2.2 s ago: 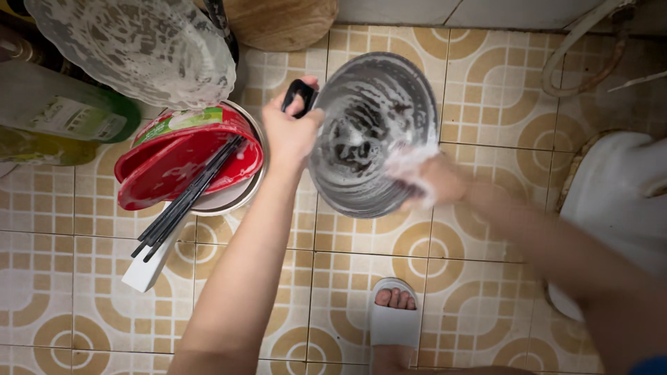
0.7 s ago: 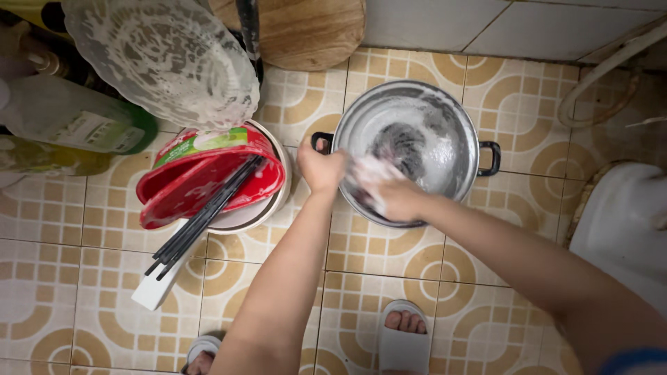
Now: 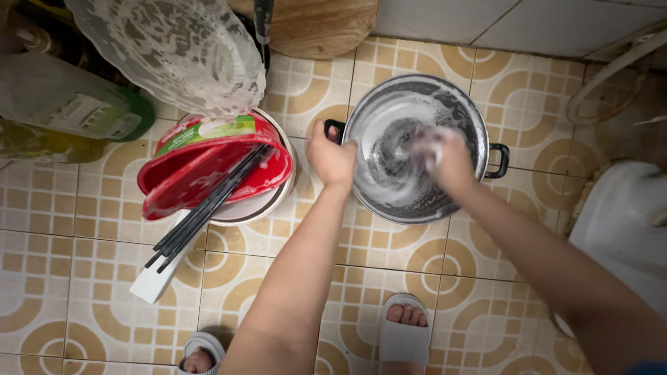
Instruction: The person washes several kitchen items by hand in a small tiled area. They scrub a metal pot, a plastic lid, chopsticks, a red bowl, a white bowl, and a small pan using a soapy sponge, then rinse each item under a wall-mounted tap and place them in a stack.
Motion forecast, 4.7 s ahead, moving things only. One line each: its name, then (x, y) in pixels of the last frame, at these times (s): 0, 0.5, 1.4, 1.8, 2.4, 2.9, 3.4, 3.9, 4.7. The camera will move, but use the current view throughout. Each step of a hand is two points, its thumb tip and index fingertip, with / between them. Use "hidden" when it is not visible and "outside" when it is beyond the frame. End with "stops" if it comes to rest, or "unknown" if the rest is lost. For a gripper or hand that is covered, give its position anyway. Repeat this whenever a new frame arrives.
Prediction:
dark red mesh scrubber: (427, 149) (442, 161) (410, 177) (387, 171) (419, 121) (398, 119) (400, 112) (539, 113) (497, 164)
left hand: (351, 140)/(332, 135) (347, 139)/(336, 130) (349, 142)/(336, 128) (347, 141)/(336, 127) (350, 143)/(335, 128) (352, 143)/(334, 122) (354, 142)/(335, 120) (355, 131)/(340, 117) (362, 122)/(351, 117)
right hand: (429, 154)/(414, 152) (436, 164)/(441, 150) (400, 197)/(408, 182) (398, 175)/(387, 166) (409, 141)/(410, 142) (396, 135)/(389, 132) (402, 118)/(396, 112) (507, 113)/(514, 111) (476, 147)/(483, 131)

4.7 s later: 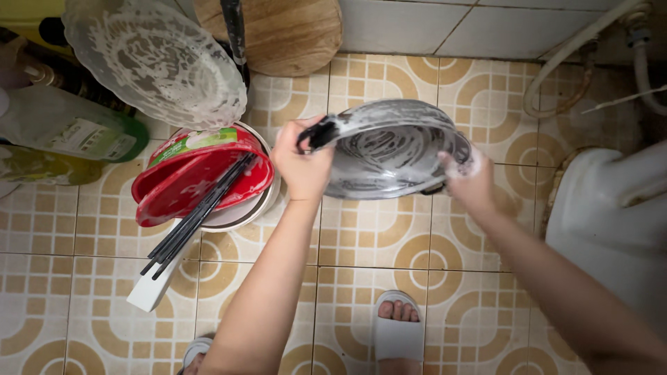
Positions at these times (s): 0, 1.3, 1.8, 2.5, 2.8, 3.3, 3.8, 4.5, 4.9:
metal pot with black handles: (388, 149) (376, 91) (384, 101) (358, 106) (370, 116) (368, 131) (375, 139) stops
dark red mesh scrubber: (457, 161) (401, 122) (411, 57) (451, 115) (475, 107) (421, 119) (410, 135) (405, 135) (401, 134)
bunch of black chopsticks: (198, 216) (198, 216) (198, 216) (198, 216) (198, 216) (198, 216) (287, 267) (277, 274) (275, 269)
left hand: (328, 132)/(317, 129) (377, 165)/(381, 160) (377, 177)/(380, 172) (323, 169)/(299, 160) (322, 162)/(288, 150) (329, 167)/(295, 160) (301, 310)/(267, 240) (281, 289)/(274, 272) (277, 283)/(268, 271)
right hand: (436, 148)/(442, 133) (398, 134)/(391, 107) (402, 79)/(387, 42) (459, 99)/(466, 82) (498, 74)/(496, 79) (426, 125)/(423, 106) (416, 136)/(409, 114) (409, 136)/(399, 117) (404, 136)/(395, 118)

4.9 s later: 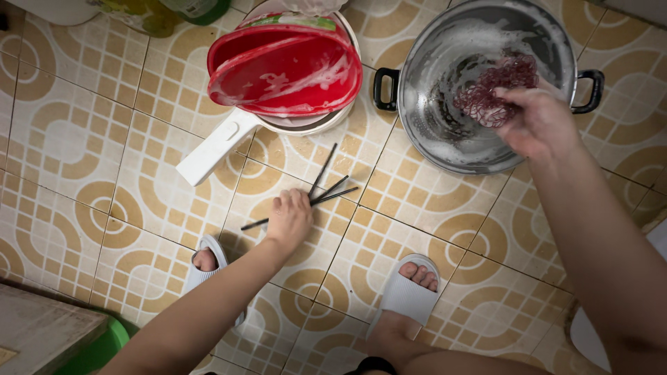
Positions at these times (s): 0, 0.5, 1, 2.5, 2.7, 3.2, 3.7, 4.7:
dark red mesh scrubber: (497, 90) (475, 106) (481, 83) (461, 45) (461, 33) outside (578, 29) outside
bunch of black chopsticks: (311, 198) (350, 159) (464, 128) (552, 92) (549, 82) (544, 57) (520, 67) (526, 69)
left hand: (301, 208)/(296, 194) (334, 199)/(324, 185) (452, 150)/(434, 136) (459, 25)/outside outside (497, 94)/(487, 80) (474, 98)/(453, 101) (476, 105)/(459, 127)
right hand: (501, 92)/(499, 66) (517, 78)/(486, 74) (494, 68)/(495, 59) (457, 23)/outside (470, 32)/outside outside outside/(601, 1) outside

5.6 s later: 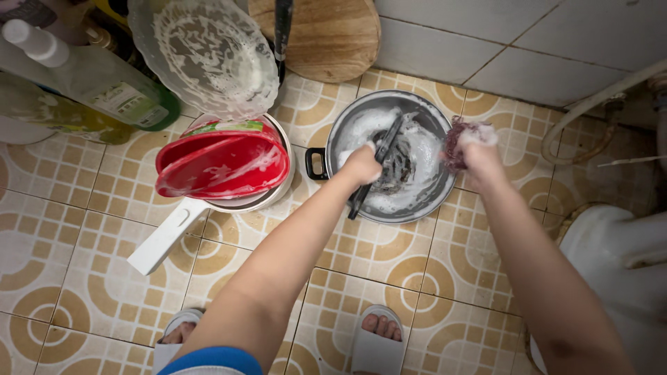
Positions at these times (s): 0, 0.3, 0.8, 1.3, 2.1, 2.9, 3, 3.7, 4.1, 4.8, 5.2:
dark red mesh scrubber: (462, 143) (412, 140) hidden hidden hidden hidden hidden hidden hidden hidden hidden
bunch of black chopsticks: (376, 165) (278, 196) stops
left hand: (377, 166)/(373, 157) (408, 159)/(408, 149) (268, 75)/(286, 55) outside outside (260, 68)/(266, 63) (273, 66)/(275, 60) outside outside outside outside
right hand: (455, 139)/(457, 126) (431, 110)/(416, 128) unknown

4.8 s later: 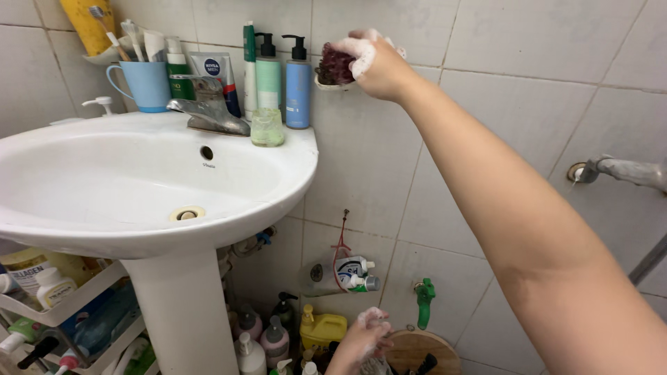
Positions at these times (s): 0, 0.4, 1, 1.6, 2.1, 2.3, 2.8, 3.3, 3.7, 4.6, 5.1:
left hand: (388, 323)/(384, 317) (385, 323)/(383, 316) (384, 318)/(381, 313) outside outside outside outside/(423, 372) (386, 363)/(381, 357) (411, 364)/(423, 362) (427, 355)/(433, 349) (437, 360)/(447, 346)
right hand: (357, 68)/(332, 49) (357, 73)/(339, 54) (340, 71)/(343, 42) (420, 294)/(434, 283) (443, 310)/(446, 305) (478, 347)/(475, 329) outside (425, 352)/(416, 350) (431, 343)/(424, 349) (448, 353)/(444, 342) outside

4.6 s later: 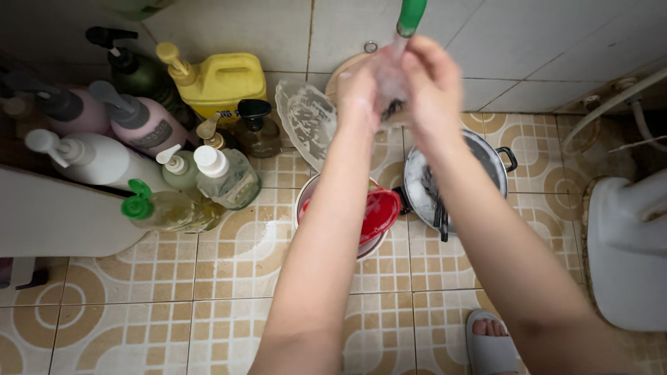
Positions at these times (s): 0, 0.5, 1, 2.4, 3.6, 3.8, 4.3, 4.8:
metal pot with black handles: (455, 181) (458, 178) (439, 168) (439, 185) stops
red plastic bowl with green label: (373, 209) (373, 209) (373, 209) (356, 216) (419, 91) (397, 89) (385, 94) (376, 96)
red plastic lid: (380, 218) (380, 218) (380, 218) (360, 231) (430, 57) (413, 71) (384, 90) (378, 93)
left hand: (376, 64)/(385, 53) (392, 68)/(407, 45) (403, 61)/(410, 47) (316, 88)/(317, 76) (373, 60)/(351, 57) (395, 100)/(342, 46) (358, 117)/(340, 62) (360, 112)/(347, 55)
right hand: (413, 58)/(408, 41) (493, 195)/(505, 198) (482, 197)/(491, 188) (383, 209)/(376, 184) (469, 61)/(463, 50) (451, 73)/(446, 55) unknown

